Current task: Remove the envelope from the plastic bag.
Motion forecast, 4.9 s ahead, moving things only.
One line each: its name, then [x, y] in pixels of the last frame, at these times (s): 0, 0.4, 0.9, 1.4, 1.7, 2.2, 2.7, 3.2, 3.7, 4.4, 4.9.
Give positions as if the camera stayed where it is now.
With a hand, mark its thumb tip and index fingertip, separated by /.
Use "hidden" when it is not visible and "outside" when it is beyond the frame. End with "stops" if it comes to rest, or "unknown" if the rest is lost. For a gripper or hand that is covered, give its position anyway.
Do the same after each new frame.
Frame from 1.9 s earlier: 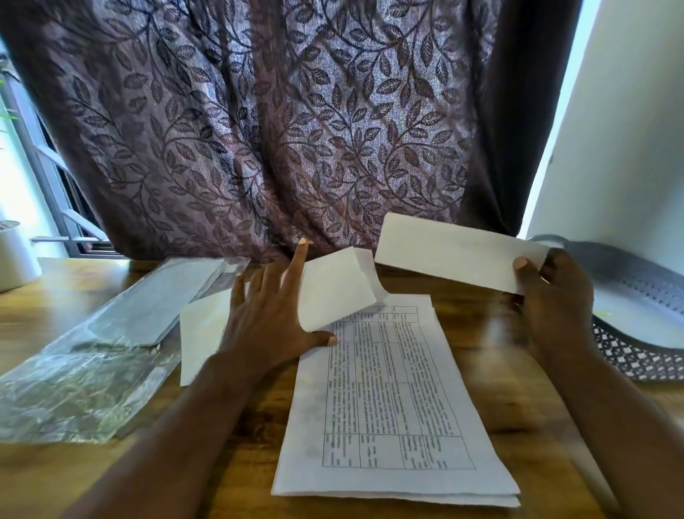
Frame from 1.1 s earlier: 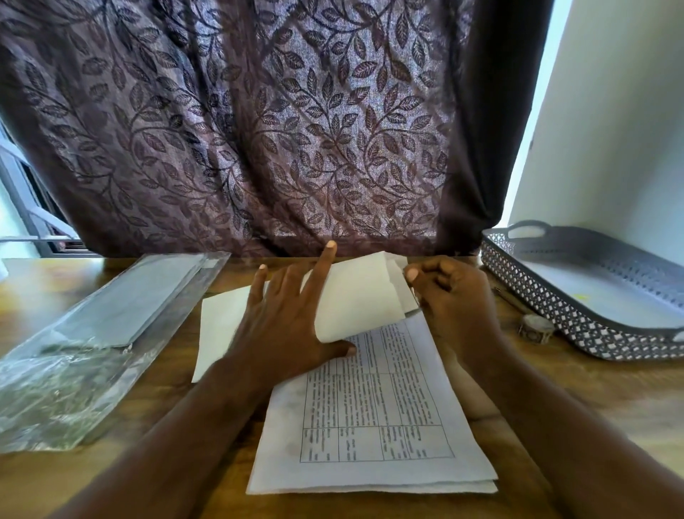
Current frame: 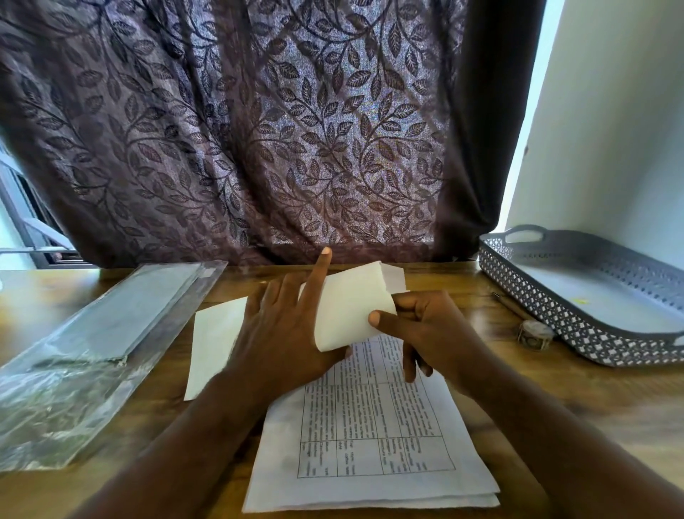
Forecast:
white envelope: [324, 312] [324, 319] [319, 317] [318, 310] [333, 326] [382, 405] [345, 435] [344, 453] [349, 442] [351, 431] [369, 391]
left hand: [355, 353]/[319, 252] [356, 354]/[324, 255] [360, 362]/[321, 253] [344, 318]/[304, 241] [291, 266]/[268, 243] [347, 309]/[346, 285] [340, 304]/[344, 314] [359, 327]/[354, 323] [352, 318]/[343, 319] [338, 316]/[339, 324] unknown
right hand: [375, 316]/[367, 307] [368, 322]/[360, 311] [403, 274]/[413, 269] [391, 305]/[406, 274] [415, 292]/[425, 277] [401, 299]/[395, 295] [378, 314]/[373, 316] [359, 330]/[359, 330] [377, 335]/[377, 337] [394, 327]/[392, 325] [429, 261]/[395, 274]

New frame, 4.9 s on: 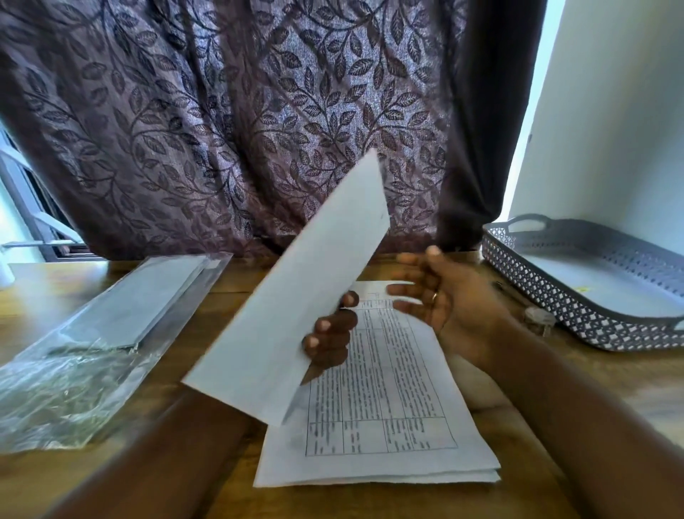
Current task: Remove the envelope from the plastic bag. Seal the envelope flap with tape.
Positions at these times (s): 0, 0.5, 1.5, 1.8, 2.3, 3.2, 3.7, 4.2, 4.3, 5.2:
white envelope: [374, 373] [390, 333] [381, 390] stops
small tape roll: [539, 320] [539, 320] [539, 306] [532, 316] [438, 313] [408, 320] [416, 319] [516, 313] [524, 316] [527, 321]
piece of patterned tape: hidden hidden hidden hidden hidden hidden [389, 310] [370, 299] [373, 299] [398, 339]
right hand: [432, 248]/[398, 262] [410, 276]/[400, 280] [541, 301]/[541, 291] [539, 319]/[533, 313] [443, 324]/[442, 314] [405, 337]/[413, 326] [414, 339]/[423, 305] [511, 316]/[519, 293] [525, 312]/[530, 298] [394, 337]/[411, 345]

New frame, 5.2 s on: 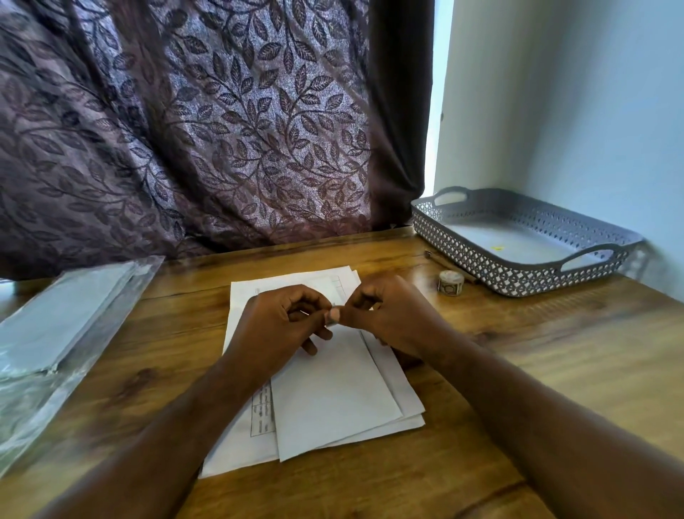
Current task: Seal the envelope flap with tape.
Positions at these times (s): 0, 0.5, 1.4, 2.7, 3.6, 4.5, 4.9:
piece of patterned tape: [332, 315] [341, 306] [313, 284] [316, 284] hidden [314, 285] [312, 281]
left hand: [333, 315]/[330, 308] [317, 293]/[318, 280] [321, 301]/[302, 265] [319, 300]/[308, 279] [322, 297]/[309, 291] [317, 297]/[307, 289] [285, 286]/[279, 268]
right hand: [328, 313]/[346, 319] [349, 302]/[353, 312] [309, 279]/[326, 277] [316, 272]/[334, 275] [299, 276]/[333, 272] [319, 282]/[335, 280] [331, 282]/[334, 282]

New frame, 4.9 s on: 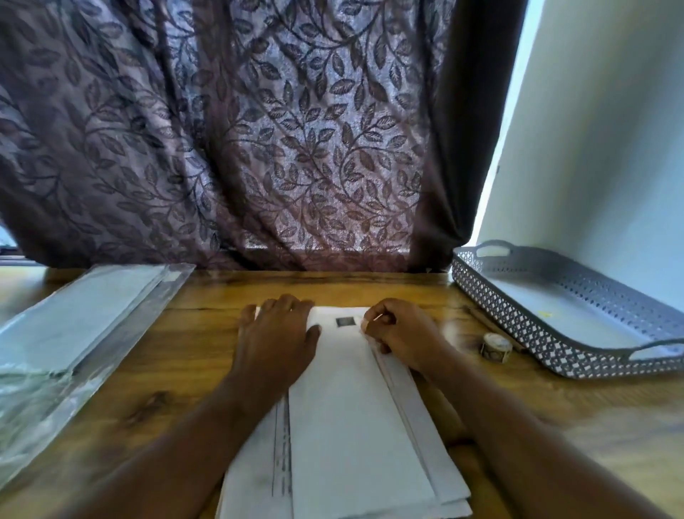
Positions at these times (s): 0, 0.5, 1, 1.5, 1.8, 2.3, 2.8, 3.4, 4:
white envelope: [351, 405] [351, 405] [342, 407] [337, 354] [350, 330] [315, 290] [482, 253] [565, 293] [539, 302]
piece of patterned tape: [345, 321] [345, 321] [340, 314] [313, 256] [342, 233] [269, 221] [435, 196] hidden hidden
left hand: [318, 323]/[313, 301] [302, 321]/[292, 307] [296, 308]/[282, 317] [262, 277]/[280, 281] [328, 309]/[330, 297] [291, 287]/[297, 277] [437, 374]/[435, 344] [498, 449]/[511, 421] [495, 467]/[513, 452]
right hand: [366, 326]/[368, 326] [343, 373]/[350, 346] [341, 364]/[350, 330] [360, 331]/[360, 313] [372, 316]/[376, 303] [384, 318]/[381, 316] [565, 297]/[559, 296] [623, 298]/[622, 297] [582, 315]/[577, 313]

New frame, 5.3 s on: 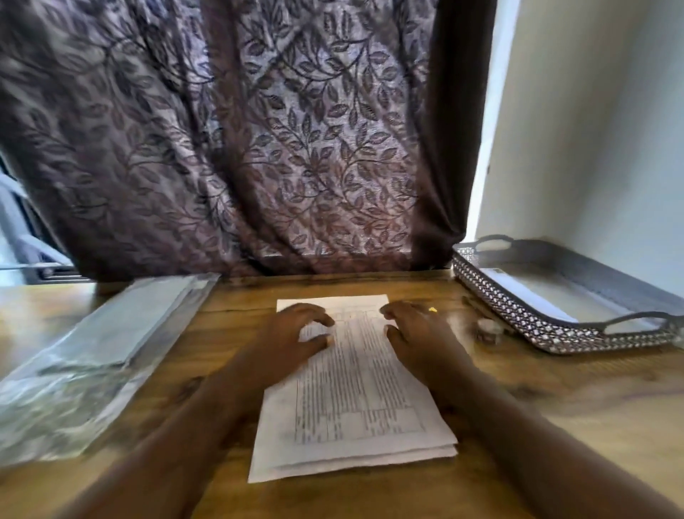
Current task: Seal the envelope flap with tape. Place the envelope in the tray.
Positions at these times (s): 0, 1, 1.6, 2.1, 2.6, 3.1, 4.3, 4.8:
sheet printed with a table: [351, 380] [344, 359] [343, 369] [351, 380] [359, 386] [333, 386] [326, 377] [341, 368]
left hand: [333, 336]/[333, 325] [286, 301]/[285, 287] [281, 305]/[287, 298] [309, 318]/[305, 315] [333, 314]/[335, 313] [302, 310]/[304, 310] [300, 302]/[300, 307] [283, 299]/[284, 308]
right hand: [385, 325]/[380, 306] [402, 293]/[398, 297] [405, 298]/[396, 297] [389, 304]/[390, 295] [339, 311]/[339, 313] [376, 311]/[376, 319] [385, 302]/[383, 304] [396, 299]/[397, 302]

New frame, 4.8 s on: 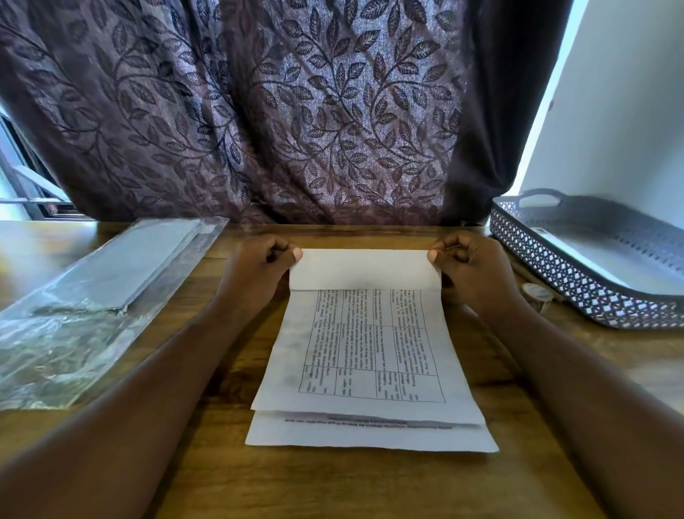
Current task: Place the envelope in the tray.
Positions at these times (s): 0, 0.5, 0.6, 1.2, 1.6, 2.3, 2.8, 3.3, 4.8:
sheet printed with a table: [368, 330] [371, 312] [369, 309] [373, 323] [377, 326] [381, 342] [365, 324] [325, 331] [365, 276]
left hand: [299, 247]/[299, 257] [308, 255]/[312, 246] [305, 256]/[309, 246] [285, 258]/[309, 265] [321, 275]/[322, 271] [332, 281]/[337, 280] [315, 273]/[317, 274] [367, 262]/[368, 261] [300, 241]/[309, 240]
right hand: [430, 254]/[431, 257] [437, 250]/[432, 249] [433, 256]/[430, 247] [446, 265]/[424, 271] [417, 263]/[417, 253] [385, 270]/[384, 282] [414, 269]/[424, 289] [369, 261]/[376, 261] [429, 251]/[424, 247]

